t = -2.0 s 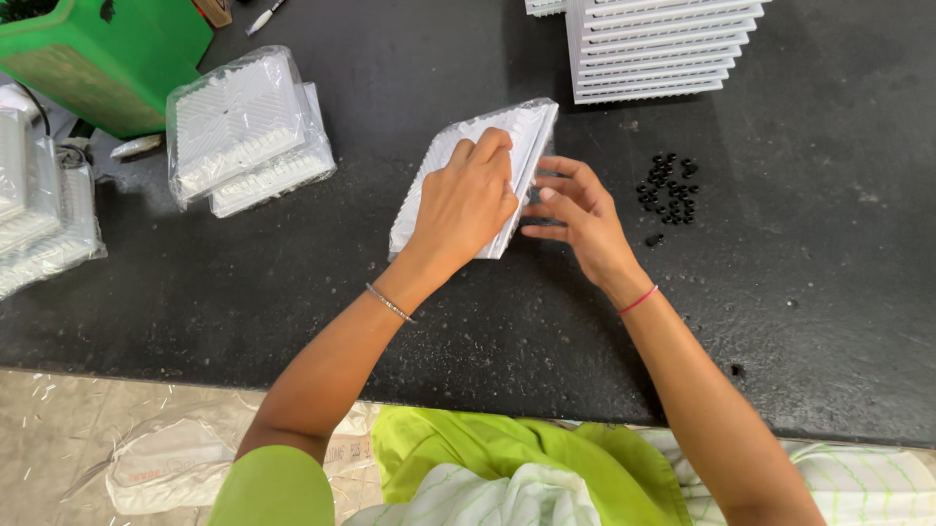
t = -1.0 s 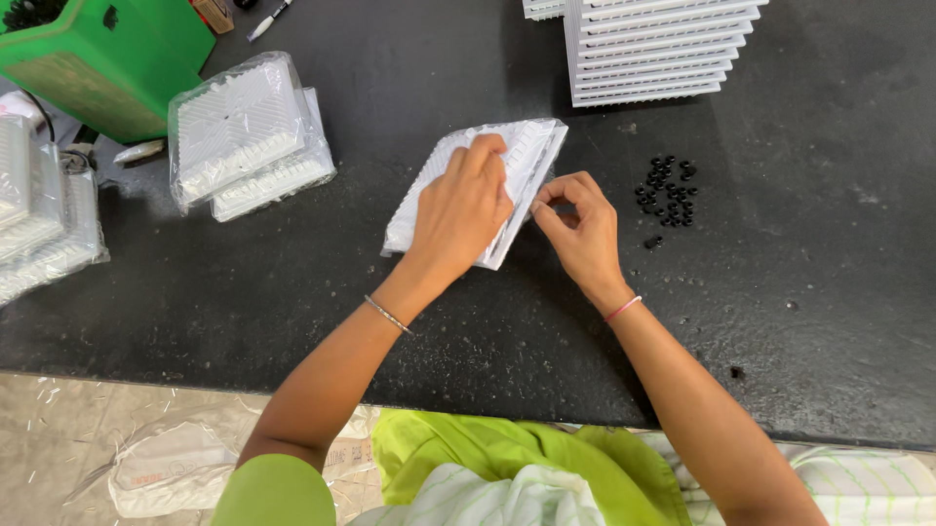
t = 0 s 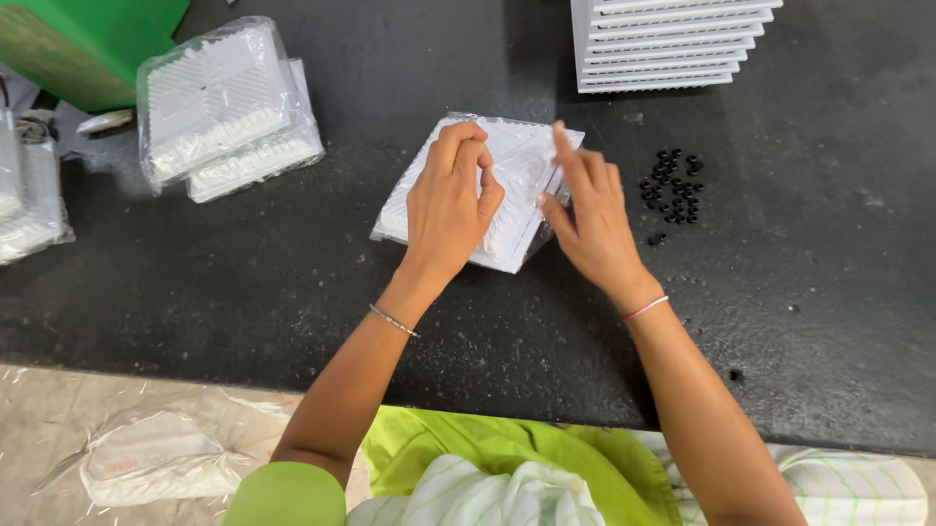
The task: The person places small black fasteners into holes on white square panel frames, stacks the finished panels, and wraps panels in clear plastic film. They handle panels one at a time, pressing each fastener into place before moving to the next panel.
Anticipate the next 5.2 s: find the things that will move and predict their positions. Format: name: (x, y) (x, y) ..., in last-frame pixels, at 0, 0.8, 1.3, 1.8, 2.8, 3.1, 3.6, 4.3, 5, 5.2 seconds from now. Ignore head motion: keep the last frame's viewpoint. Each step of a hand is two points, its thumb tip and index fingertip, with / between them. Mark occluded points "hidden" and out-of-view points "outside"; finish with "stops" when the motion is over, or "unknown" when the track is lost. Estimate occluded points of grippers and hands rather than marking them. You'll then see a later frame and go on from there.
white square ribbed panel: (477, 190) (457, 178) (457, 177) (466, 175) (507, 182) (516, 192) (522, 195) (565, 168) (521, 203) (515, 204)
clear plastic bag: (483, 187) (473, 180) (480, 187) (491, 191) (390, 168) (377, 208) (357, 205) (123, 402) hidden hidden
left hand: (489, 175)/(483, 162) (488, 190)/(482, 177) (455, 176)/(447, 162) (388, 157)/(388, 166) (340, 156)/(335, 158) (238, 150)/(248, 157) (378, 247)/(331, 171) (135, 406)/(117, 405) (268, 326)/(265, 330) (259, 322)/(258, 327)
right hand: (546, 203)/(562, 134) (513, 235)/(524, 208) (564, 230)/(545, 238) (585, 228)/(586, 219) (587, 199)/(583, 181) (596, 197)/(589, 181) (600, 196)/(592, 181) (633, 172)/(630, 168) (602, 202)/(595, 185) (597, 206)/(590, 190)

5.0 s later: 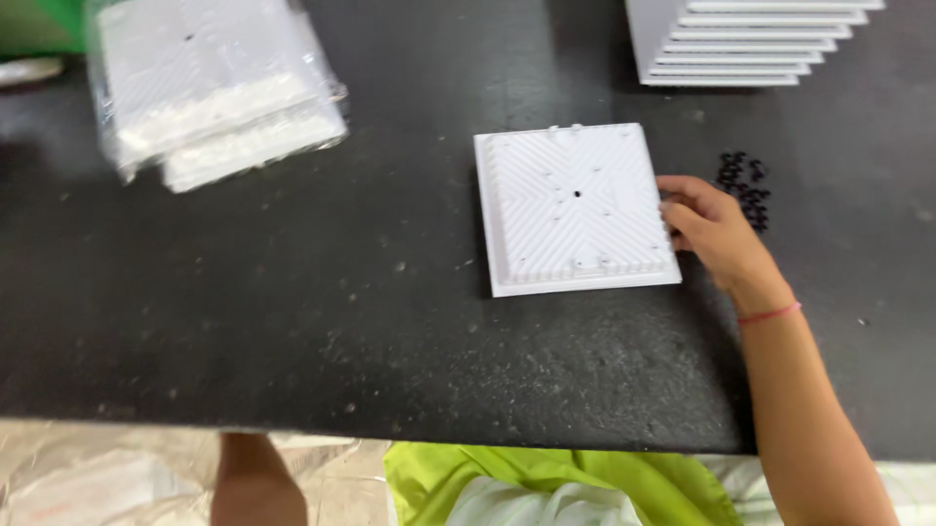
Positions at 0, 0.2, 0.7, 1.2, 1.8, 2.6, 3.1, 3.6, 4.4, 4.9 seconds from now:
white square ribbed panel: (578, 203) (573, 204) (571, 204) (571, 204) (572, 222) (583, 223) stops
small black fastener: hidden hidden hidden hidden hidden (750, 169) (700, 147) (599, 205) stops
left hand: (247, 336)/(241, 340) (236, 332)/(231, 337) (335, 460)/(338, 463) (459, 138)/(464, 124) (467, 165)/(471, 160) (479, 159)/(489, 155) (485, 155)/(494, 151) stops
right hand: (664, 206)/(651, 186) (660, 210)/(646, 191) (685, 202)/(674, 185) (672, 198)/(664, 182) (687, 195)/(679, 182) (761, 179)/(766, 160) (712, 158)/(712, 140) (612, 210)/(602, 195) (612, 212)/(604, 194) (625, 217)/(604, 205)

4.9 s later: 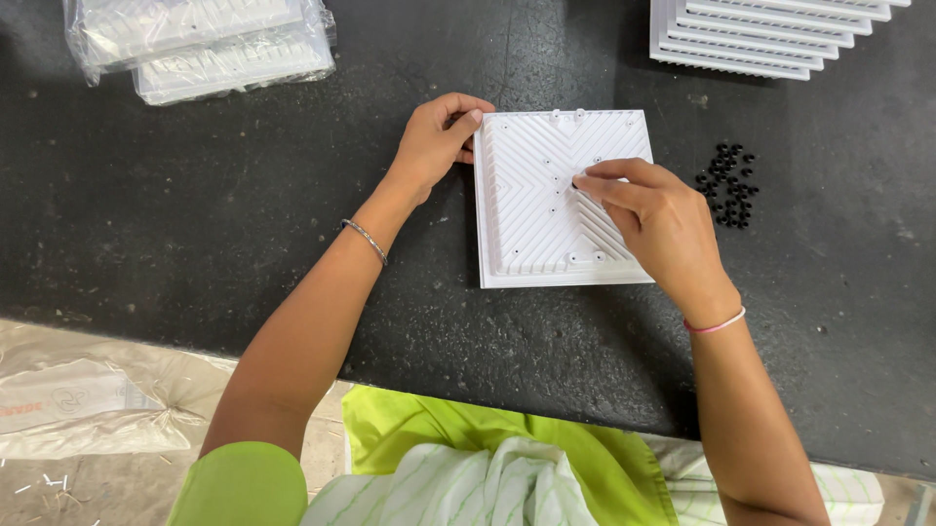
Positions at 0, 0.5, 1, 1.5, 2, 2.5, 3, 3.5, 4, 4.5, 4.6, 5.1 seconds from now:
white square ribbed panel: (567, 194) (566, 195) (552, 183) (484, 144) (548, 160) (565, 146) (575, 136) (558, 129) (568, 127) (570, 98) (564, 112) (563, 105)
small black fastener: (575, 184) (562, 179) (552, 176) (484, 134) (552, 150) (577, 141) (592, 136) (562, 123) (573, 123) (576, 98) (563, 112) (559, 111)
left hand: (478, 113)/(491, 114) (475, 124)/(478, 116) (463, 142)/(465, 119) (388, 74)/(393, 81) (422, 81)/(431, 78) (466, 99)/(474, 75) (483, 105)/(489, 61) (462, 98)/(460, 70) (471, 94)/(470, 61) (360, 14)/(485, 27) (361, 17)/(486, 38) (405, 41)/(475, 51)
right hand: (599, 197)/(580, 182) (631, 209)/(581, 192) (696, 151)/(702, 126) (630, 169)/(618, 151) (651, 156)/(620, 156) (648, 165)/(620, 172) (650, 164)/(621, 163) (657, 169)/(631, 144) (649, 169)/(630, 149) (649, 192)/(639, 181) (633, 199)/(614, 185) (615, 195)/(601, 189)

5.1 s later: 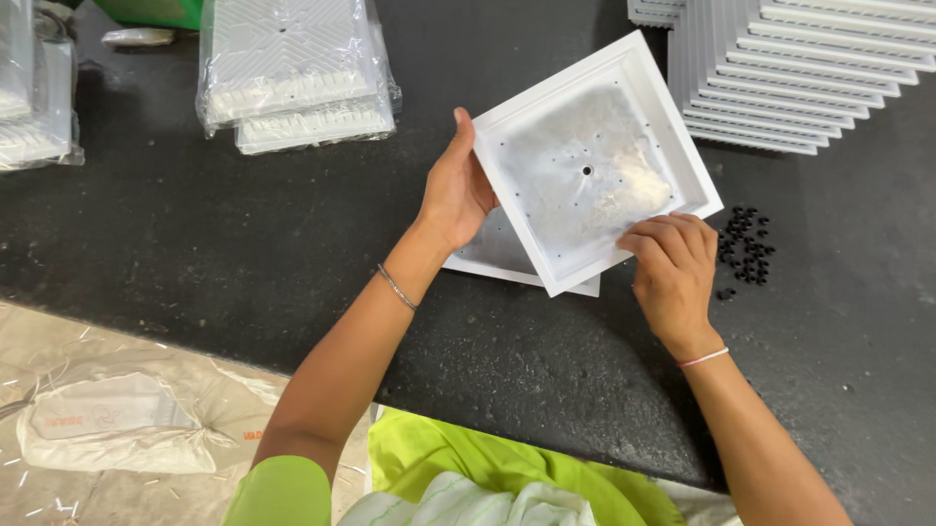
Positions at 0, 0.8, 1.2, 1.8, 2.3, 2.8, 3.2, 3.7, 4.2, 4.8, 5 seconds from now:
white square ribbed panel: (589, 167) (512, 139) (511, 134) (521, 134) (523, 140) (527, 116) (515, 95) (578, 70) (585, 85) stops
small black fastener: (586, 171) (512, 142) (509, 134) (522, 138) (516, 142) (523, 118) (515, 100) (568, 77) (579, 78) stops
left hand: (458, 112)/(514, 121) (374, 109)/(422, 99) (369, 106)/(423, 92) (383, 96)/(436, 83) (386, 112)/(429, 103) (405, 114)/(433, 110) (426, 99)/(421, 77) (520, 37)/(514, 43) (509, 25)/(495, 40) (436, 179)/(448, 168) (428, 186)/(454, 171)
right hand: (637, 246)/(624, 239) (685, 217)/(704, 203) (683, 219)/(697, 204) (683, 218)/(694, 206) (679, 216)/(690, 199) (679, 210)/(688, 204) (679, 213)/(686, 196) (683, 212)/(690, 194) (672, 215)/(680, 197) (649, 222)/(651, 204) (630, 232)/(620, 203)

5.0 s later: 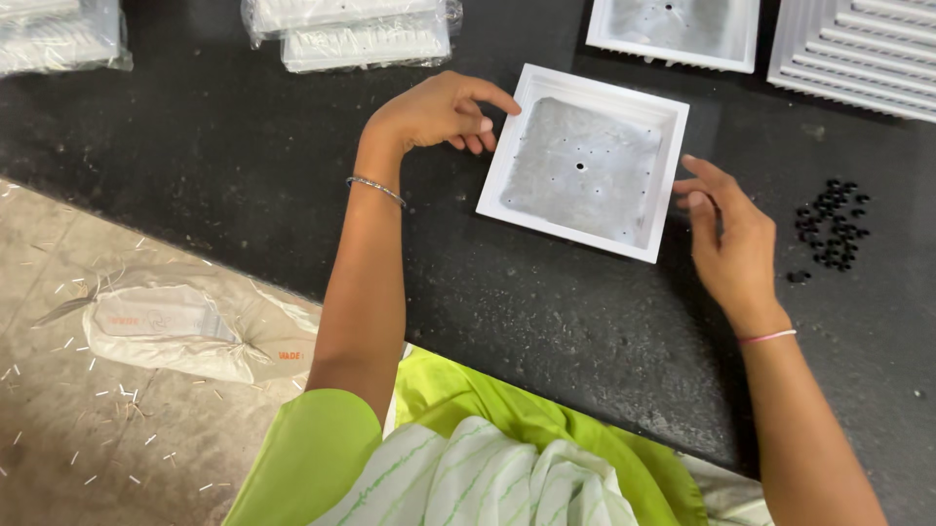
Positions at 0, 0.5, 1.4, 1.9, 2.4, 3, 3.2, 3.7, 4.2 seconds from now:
white square ribbed panel: (584, 164) (584, 164) (584, 164) (615, 194) (663, 188) (658, 191) (651, 196) (637, 202) (638, 201)
left hand: (479, 125)/(509, 109) (504, 157)/(523, 143) (489, 163)/(514, 144) (519, 181)/(541, 169) (505, 150)/(524, 135) (555, 145)/(545, 136) (560, 147)/(544, 142) stops
right hand: (700, 197)/(695, 162) (755, 209)/(743, 182) (724, 210)/(710, 182) (707, 210)/(685, 196) (737, 209)/(722, 193) (709, 203)/(697, 197) (703, 211)/(693, 208) (858, 210)/(865, 197) (787, 216)/(799, 215)

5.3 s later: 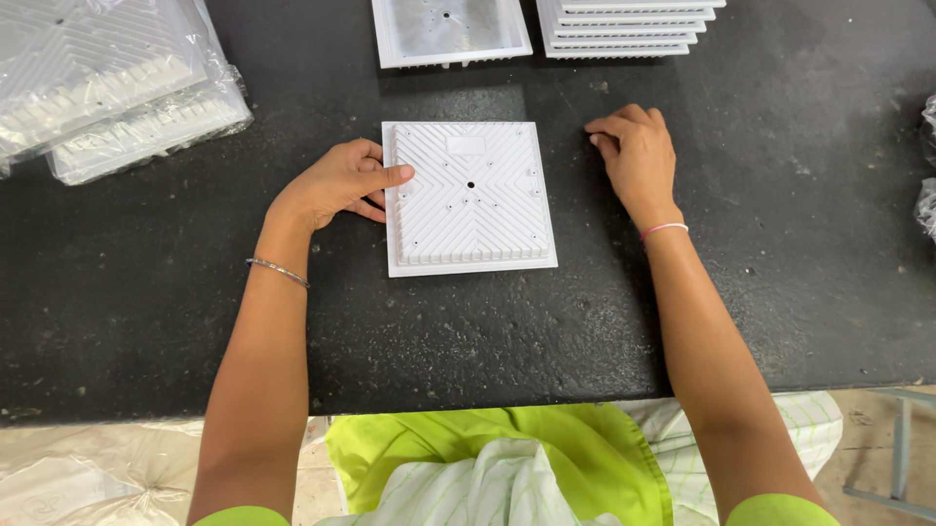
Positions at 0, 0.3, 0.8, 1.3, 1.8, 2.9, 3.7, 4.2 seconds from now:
white square ribbed panel: (469, 194) (470, 194) (476, 194) (504, 206) (503, 208) (502, 207) (505, 185) (465, 138)
small black fastener: hidden (601, 144) (591, 142) (507, 198) (507, 198) (504, 202) (511, 184) (453, 167)
left hand: (407, 171)/(394, 167) (409, 171)/(396, 167) (419, 170)/(407, 165) (451, 183)/(433, 176) (451, 181)/(431, 174) (449, 183)/(430, 175) (428, 160)/(433, 136) (362, 109)/(362, 69)
right hand: (598, 139)/(594, 128) (610, 150)/(607, 136) (592, 148)/(597, 135) (516, 205)/(506, 189) (516, 207)/(504, 190) (538, 208)/(509, 203) (605, 151)/(596, 124) (541, 184)/(528, 156)

